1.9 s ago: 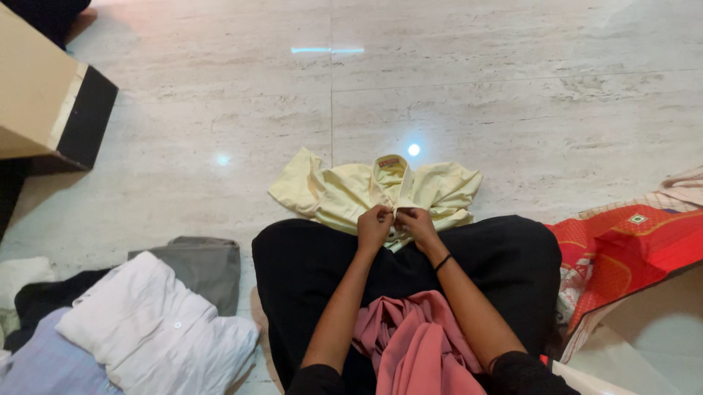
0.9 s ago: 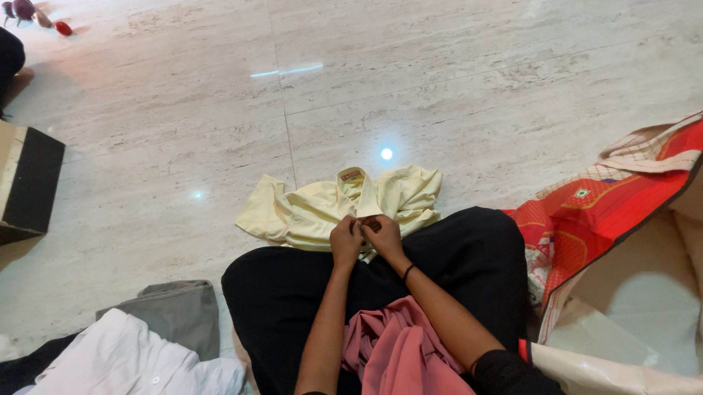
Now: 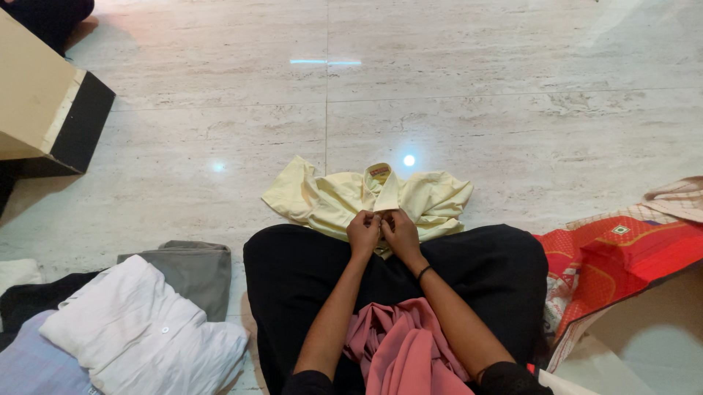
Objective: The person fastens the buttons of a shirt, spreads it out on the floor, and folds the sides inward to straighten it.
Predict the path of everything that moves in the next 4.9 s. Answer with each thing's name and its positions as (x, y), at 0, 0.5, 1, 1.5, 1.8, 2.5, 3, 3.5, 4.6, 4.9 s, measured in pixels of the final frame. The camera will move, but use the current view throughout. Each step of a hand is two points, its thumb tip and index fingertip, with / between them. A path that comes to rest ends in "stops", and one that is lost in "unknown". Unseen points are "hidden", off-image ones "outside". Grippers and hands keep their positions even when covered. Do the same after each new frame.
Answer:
left hand: (377, 216)/(374, 217) (377, 216)/(371, 203) (381, 221)/(381, 217) (381, 214)/(379, 216) (381, 213)/(378, 213) (379, 214)/(375, 215) (378, 213)/(372, 214) (376, 215)/(366, 208) stops

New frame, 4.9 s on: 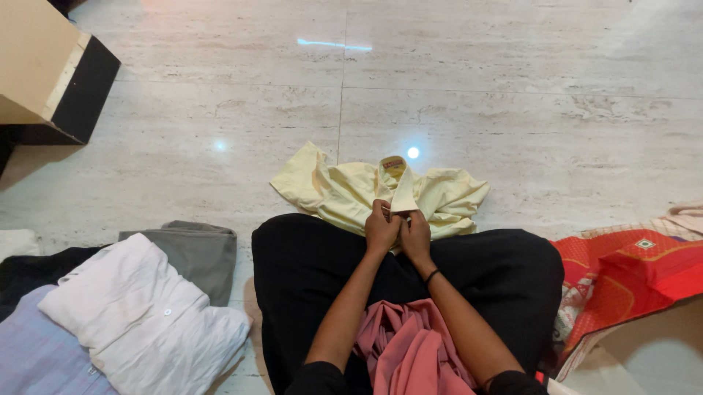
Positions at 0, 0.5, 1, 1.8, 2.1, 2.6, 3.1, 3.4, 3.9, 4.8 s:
left hand: (397, 213)/(387, 204) (398, 213)/(392, 211) (398, 213)/(391, 213) (398, 211)/(392, 211) (400, 213)/(393, 213) (400, 218)/(393, 217) (398, 217)/(391, 219) (399, 221)/(392, 220) stops

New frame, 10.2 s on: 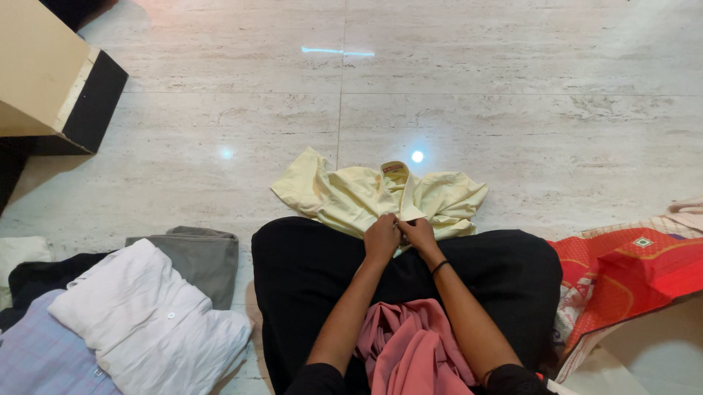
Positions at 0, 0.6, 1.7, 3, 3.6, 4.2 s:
pale yellow short-sleeved button-up shirt: (386, 203) (385, 202) (383, 205) (390, 199) (406, 199) (392, 135)
left hand: (396, 225)/(396, 222) (397, 222)/(393, 220) (357, 181)/(343, 161) (361, 160)/(357, 147) (314, 151)/(313, 144) (354, 119)/(331, 81)
right hand: (399, 221)/(401, 230) (401, 217)/(400, 228) (427, 176)/(443, 162) (436, 167)/(453, 166) (502, 168)/(500, 163) (446, 125)/(469, 93)

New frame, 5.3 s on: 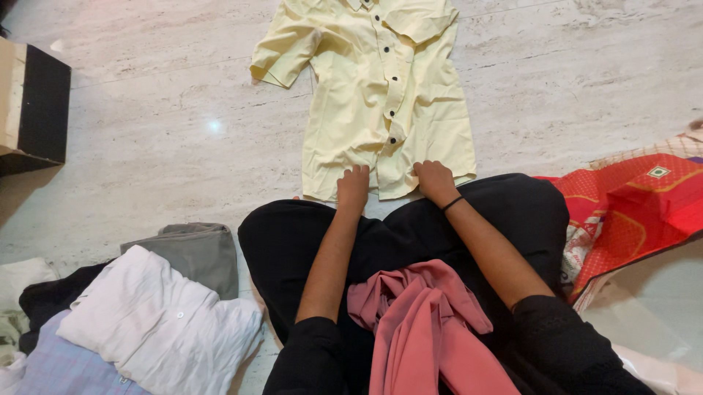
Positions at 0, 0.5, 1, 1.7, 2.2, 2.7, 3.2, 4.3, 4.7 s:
pale yellow short-sleeved button-up shirt: (384, 93) (379, 98) (378, 90) (379, 93) (380, 93) (382, 92) (382, 95) (388, 86) (397, 82)
left hand: (362, 189)/(363, 172) (376, 182)/(361, 175) (386, 180)/(377, 162) (380, 190)/(379, 172) (379, 189)/(380, 169) (378, 190)/(381, 170) (381, 188)/(380, 169) (376, 160)/(366, 139) (359, 143)/(357, 138)
right hand: (421, 178)/(417, 173) (409, 168)/(416, 162) (418, 113)/(427, 90) (430, 52)/(452, 39) (413, 105)/(421, 81) (465, 47)/(489, 45) (421, 135)/(434, 114) (375, 180)/(375, 163) (402, 164)/(392, 156)

